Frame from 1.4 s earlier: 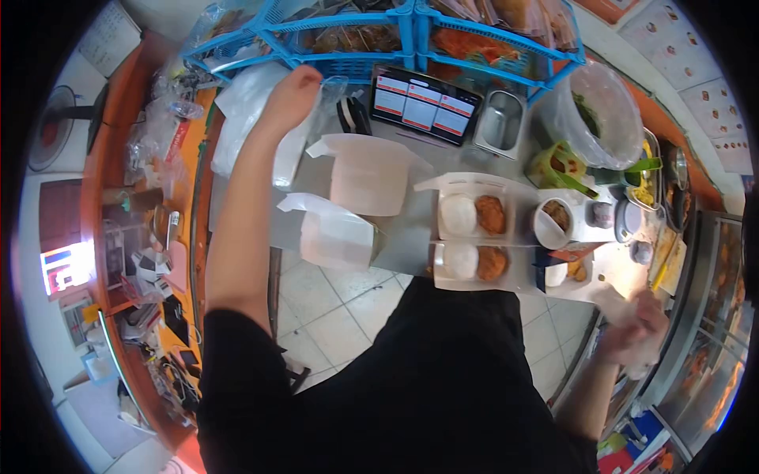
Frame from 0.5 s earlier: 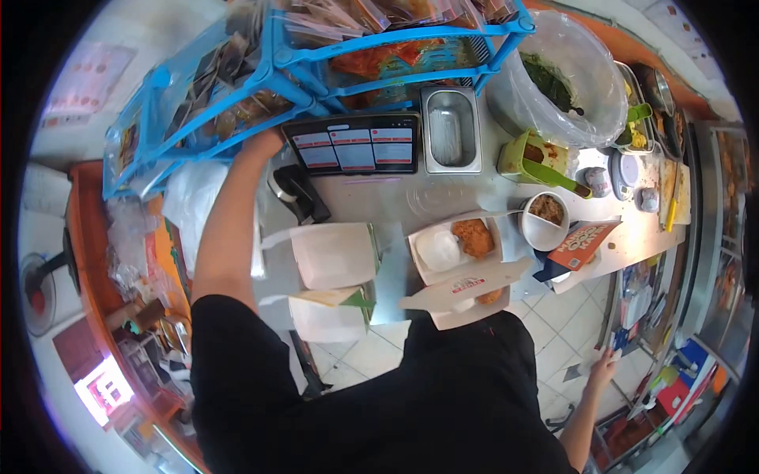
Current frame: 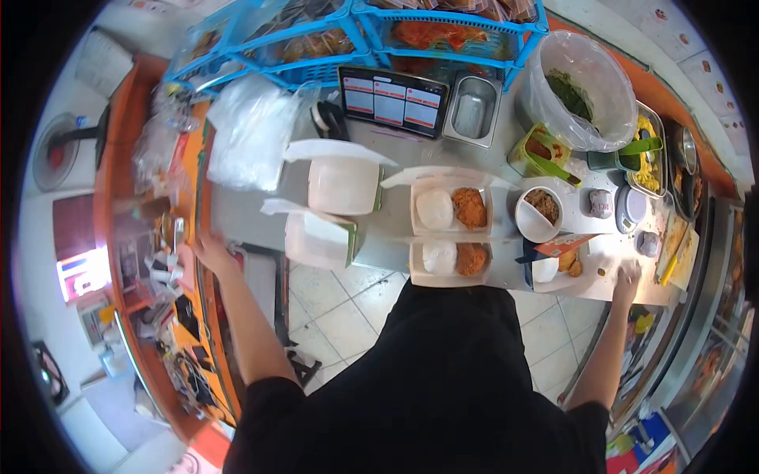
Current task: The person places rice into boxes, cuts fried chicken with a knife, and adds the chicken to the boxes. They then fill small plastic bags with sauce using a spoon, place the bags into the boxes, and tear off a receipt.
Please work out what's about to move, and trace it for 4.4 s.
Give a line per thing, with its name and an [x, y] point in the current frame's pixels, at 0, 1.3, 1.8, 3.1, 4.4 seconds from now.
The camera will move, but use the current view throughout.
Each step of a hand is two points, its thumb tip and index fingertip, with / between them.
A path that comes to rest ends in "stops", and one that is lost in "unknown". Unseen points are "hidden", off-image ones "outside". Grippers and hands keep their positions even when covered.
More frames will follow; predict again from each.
left hand: [202, 226]/[204, 223] [281, 412]/[274, 382] [225, 392]/[232, 361] [191, 120]/[195, 113] [202, 99]/[205, 92]
right hand: [620, 266]/[636, 259] [274, 368]/[275, 352] [269, 422]/[244, 416] [389, 346]/[391, 334] [347, 325]/[355, 319]

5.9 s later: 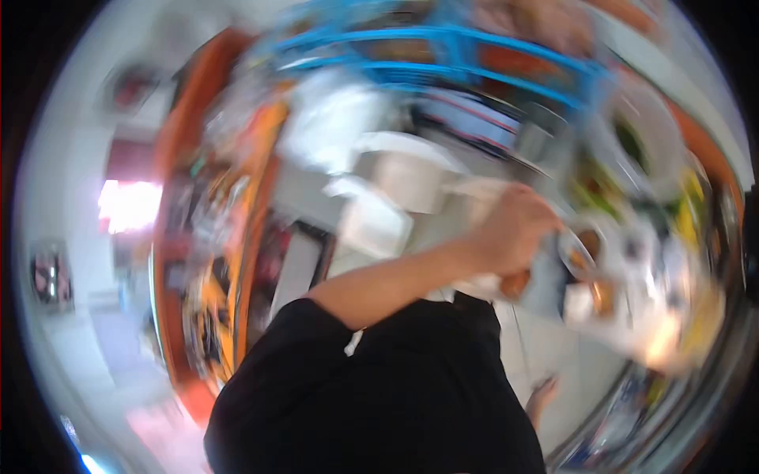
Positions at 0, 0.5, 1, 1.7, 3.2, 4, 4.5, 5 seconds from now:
small clear plastic bag: hidden hidden [236, 165] [233, 152] [209, 250] [203, 229] [194, 225] hidden
left hand: [532, 230]/[555, 229] [344, 401]/[347, 400] [299, 323]/[304, 322] [203, 242]/[206, 239] [199, 252]/[200, 255] [199, 228]/[194, 229] [188, 220]/[183, 217] [135, 235]/[136, 234]
right hand: [549, 370]/[546, 366] [463, 315]/[466, 314] [302, 230]/[310, 230] [230, 148]/[233, 149] [200, 251]/[206, 252] [191, 219]/[196, 215] [182, 211]/[189, 212] [216, 206]/[222, 201]

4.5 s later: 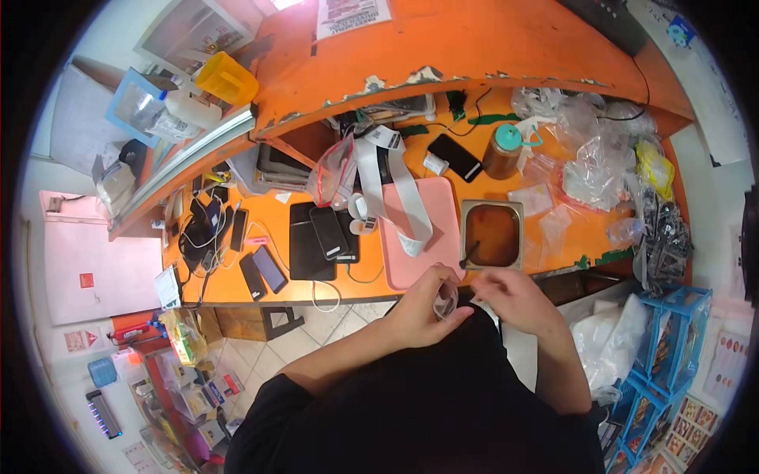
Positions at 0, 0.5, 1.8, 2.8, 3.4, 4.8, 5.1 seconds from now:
black long-handled spoon: [470, 254] [470, 254] [506, 246] [494, 244] [507, 250] [524, 245] [524, 244]
small clear plastic bag: [445, 299] hidden [388, 282] [398, 269] [420, 266] [492, 230] [497, 227]
left hand: [465, 312]/[456, 279] [413, 406]/[395, 366] [412, 295]/[402, 257] [415, 283]/[403, 253] [427, 278]/[421, 249] [502, 244]/[495, 217] [511, 241]/[498, 209]
right hand: [475, 281]/[473, 288] [472, 264]/[485, 272] [524, 252]/[526, 254] [503, 251]/[506, 254] [519, 263]/[519, 272] [540, 277]/[535, 280] [543, 277]/[544, 274]

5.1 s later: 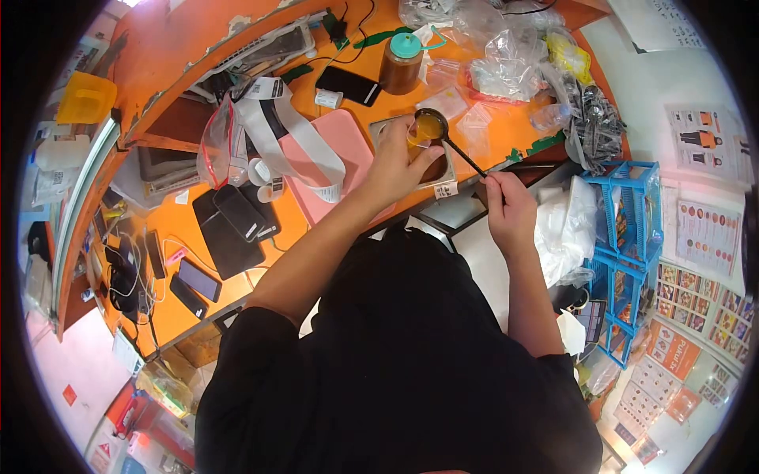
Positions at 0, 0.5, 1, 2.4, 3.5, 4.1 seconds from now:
black long-handled spoon: [457, 148] [469, 137] [428, 173] [455, 153] hidden hidden
small clear plastic bag: [419, 139] [411, 127] [410, 114] [415, 141] [422, 158] [458, 184]
left hand: [440, 148]/[415, 119] [432, 139]/[411, 112] [433, 123]/[416, 98] [432, 151]/[414, 128] [414, 156]/[407, 144] [451, 173]/[450, 171]
right hand: [489, 177]/[489, 174] [495, 170]/[498, 168] [451, 179]/[451, 187] [483, 174]/[486, 172] [433, 150]/[435, 148] [480, 183]/[487, 174]

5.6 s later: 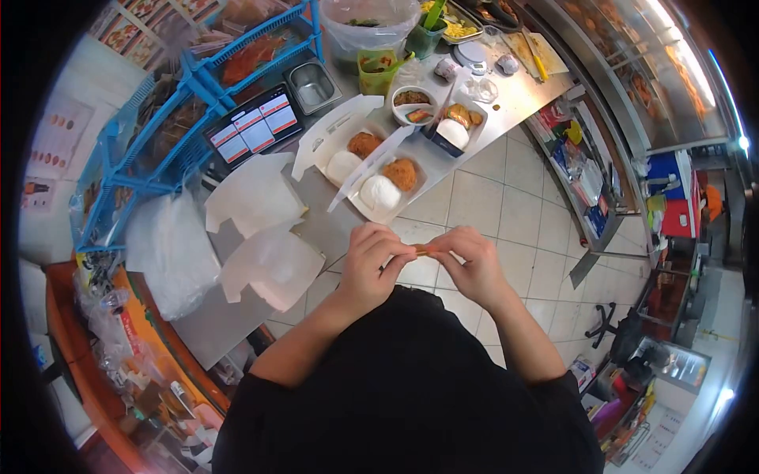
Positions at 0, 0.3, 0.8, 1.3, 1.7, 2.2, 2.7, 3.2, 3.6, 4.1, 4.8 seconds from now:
small clear plastic bag: [422, 251] [418, 193] [380, 196] hidden hidden hidden hidden hidden hidden hidden hidden
small clear plastic bag: [157, 368] [157, 368] [157, 368] [157, 368] [157, 368] [157, 368] [181, 416] [201, 440] [214, 442] [221, 442] [196, 428]
left hand: [408, 251]/[405, 248] [414, 198]/[408, 194] [333, 352]/[337, 344] [371, 440]/[373, 428] [217, 449]/[215, 449] [203, 458]/[200, 459] [186, 450]/[185, 445] [204, 469]/[204, 467] [209, 464]/[208, 463] [215, 466]/[217, 466] [190, 448]/[188, 448]
right hand: [432, 251]/[432, 248] [428, 193]/[427, 188] [364, 213]/[353, 208] outside [157, 397]/[155, 393] [164, 355]/[163, 353] [179, 444]/[177, 441] [195, 464]/[193, 458] [207, 467]/[211, 460] [212, 463]/[217, 462] [186, 445]/[193, 440]

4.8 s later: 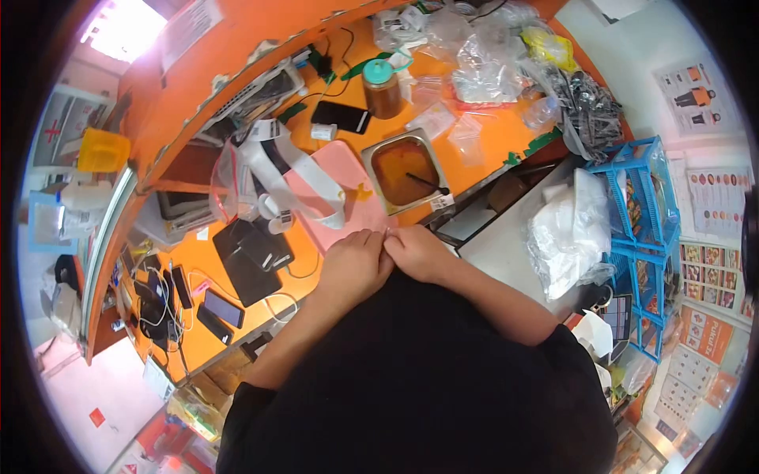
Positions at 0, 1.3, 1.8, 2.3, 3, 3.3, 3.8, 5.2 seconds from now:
black long-handled spoon: [426, 182] [426, 182] [421, 178] [412, 172] [430, 176] [426, 175] [433, 178] [455, 167]
small clear plastic bag: [388, 231] [391, 257] [354, 234] [325, 214] [370, 191] [364, 191] [372, 187] [409, 161]
left hand: [385, 249]/[381, 242] [403, 249]/[390, 204] [435, 314]/[462, 251] [352, 216]/[335, 191] [382, 191]/[371, 174] [380, 192]/[366, 175] [386, 187]/[371, 164] [420, 169]/[403, 149]
right hand: [387, 236]/[391, 247] [401, 224]/[416, 237] [429, 182]/[443, 169] [422, 169]/[426, 168] [452, 184]/[453, 188] [441, 184]/[446, 188] [448, 194]/[442, 201] [476, 189]/[476, 183]

